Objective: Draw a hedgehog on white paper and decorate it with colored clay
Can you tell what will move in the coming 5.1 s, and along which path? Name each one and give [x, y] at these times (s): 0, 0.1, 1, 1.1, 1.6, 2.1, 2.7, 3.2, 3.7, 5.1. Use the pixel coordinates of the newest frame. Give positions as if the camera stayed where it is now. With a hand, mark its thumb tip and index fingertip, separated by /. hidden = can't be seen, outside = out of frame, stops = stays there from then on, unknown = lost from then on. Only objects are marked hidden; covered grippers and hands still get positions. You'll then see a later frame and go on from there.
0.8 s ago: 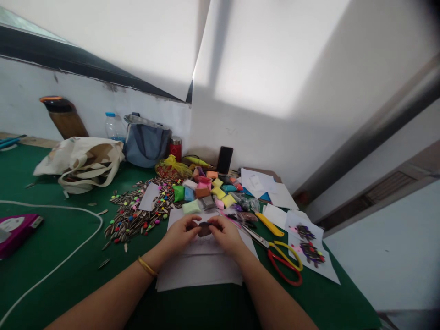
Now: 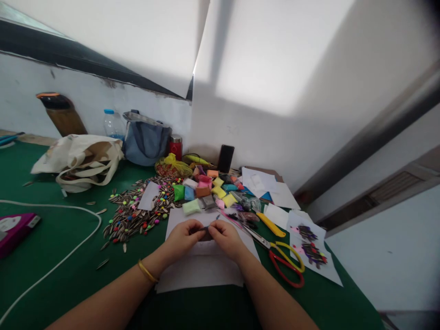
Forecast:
left hand: [207, 232]/[205, 233] [208, 232]/[205, 233] [203, 223]/[205, 224] [204, 225]/[203, 225] [206, 230]/[204, 228] [206, 228]/[204, 221] [203, 225]/[203, 228] [205, 229]/[204, 230] [193, 222]/[197, 218] [200, 244]/[207, 239]
right hand: [210, 229]/[209, 235] [209, 229]/[209, 236] [207, 233]/[209, 234] [207, 232]/[209, 232] [211, 226]/[211, 229] [209, 230]/[210, 217] [210, 228]/[210, 230] [207, 232]/[203, 233] [212, 230]/[208, 228] [215, 231]/[209, 225]

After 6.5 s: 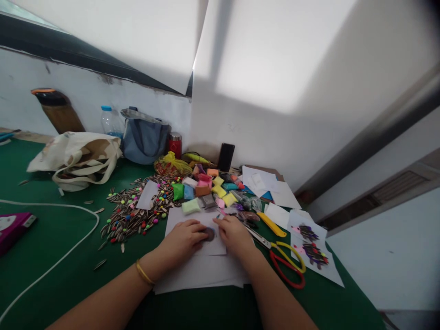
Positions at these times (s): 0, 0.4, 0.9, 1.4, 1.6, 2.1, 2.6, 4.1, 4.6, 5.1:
left hand: [200, 244]/[212, 238] [200, 245]/[212, 238] [193, 240]/[198, 230] [201, 234]/[202, 234] [200, 231]/[201, 231] [198, 247]/[210, 240] [204, 249]/[216, 242] [198, 250]/[208, 240] [201, 252]/[211, 238] [198, 247]/[204, 242]
right hand: [221, 227]/[213, 220] [221, 218]/[219, 219] [212, 229]/[208, 227] [205, 231]/[203, 231] [207, 229]/[206, 228] [216, 226]/[215, 227] [217, 227]/[217, 228] [218, 229]/[217, 231] stops

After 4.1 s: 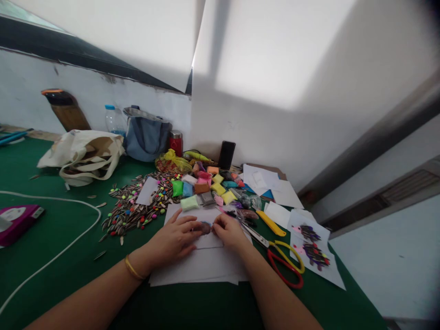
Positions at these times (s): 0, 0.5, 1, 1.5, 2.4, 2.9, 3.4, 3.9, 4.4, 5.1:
left hand: [193, 246]/[205, 236] [197, 248]/[208, 235] [194, 243]/[200, 238] [190, 236]/[197, 228] [203, 245]/[209, 234] [204, 240]/[208, 234] [206, 241]/[212, 227] [209, 244]/[212, 228] [210, 244]/[212, 227] [212, 247]/[214, 229]
right hand: [215, 226]/[214, 228] [215, 227]/[214, 229] [214, 229]/[213, 231] [216, 222]/[215, 223] [214, 223]/[209, 222] [215, 225]/[210, 226] [217, 228]/[211, 229] [220, 233]/[209, 227] stops

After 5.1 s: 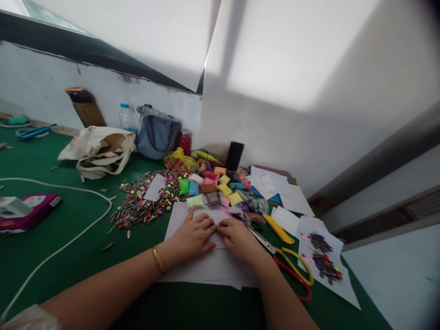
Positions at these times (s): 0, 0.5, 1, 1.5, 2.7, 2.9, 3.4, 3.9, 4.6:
left hand: [216, 247]/[219, 229] [214, 246]/[218, 229] [211, 240]/[218, 227] [209, 239]/[216, 231] [208, 239]/[214, 237] [208, 240]/[213, 239] [209, 240]/[212, 239] [204, 239]/[209, 227] [197, 237]/[202, 227]
right hand: [225, 236]/[214, 233] [223, 239]/[214, 232] [224, 240]/[212, 234] [221, 247]/[211, 237] [221, 252]/[213, 229] [220, 252]/[213, 231] [218, 250]/[213, 228] [214, 241]/[213, 222] [205, 242]/[207, 221]

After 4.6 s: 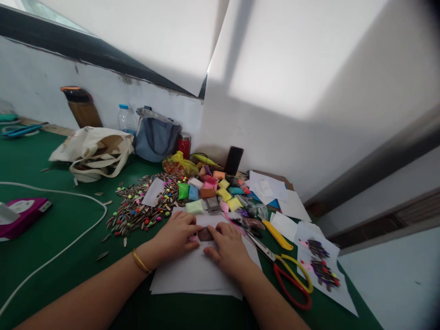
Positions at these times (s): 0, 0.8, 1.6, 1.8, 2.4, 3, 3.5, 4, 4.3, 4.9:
right hand: [206, 250]/[208, 227] [198, 249]/[200, 228] [198, 248]/[198, 233] [199, 249]/[198, 235] [201, 250]/[197, 241] [201, 250]/[197, 239] [203, 251]/[199, 242] [204, 252]/[199, 242] stops

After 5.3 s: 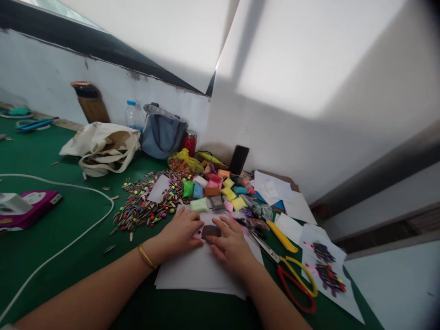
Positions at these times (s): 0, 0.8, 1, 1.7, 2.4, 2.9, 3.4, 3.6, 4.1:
left hand: [200, 243]/[203, 231] [200, 242]/[203, 231] [201, 242]/[203, 231] [210, 257]/[217, 234] [216, 270]/[221, 240] [215, 262]/[220, 240] [213, 246]/[218, 238] [206, 228]/[209, 230] [203, 220]/[198, 229]
right hand: [212, 246]/[205, 239] [207, 248]/[204, 232] [205, 247]/[204, 229] [225, 236]/[217, 229] [219, 240]/[212, 230] [257, 223]/[252, 214] [267, 215]/[263, 208] [267, 214]/[262, 209] [247, 215]/[245, 207]

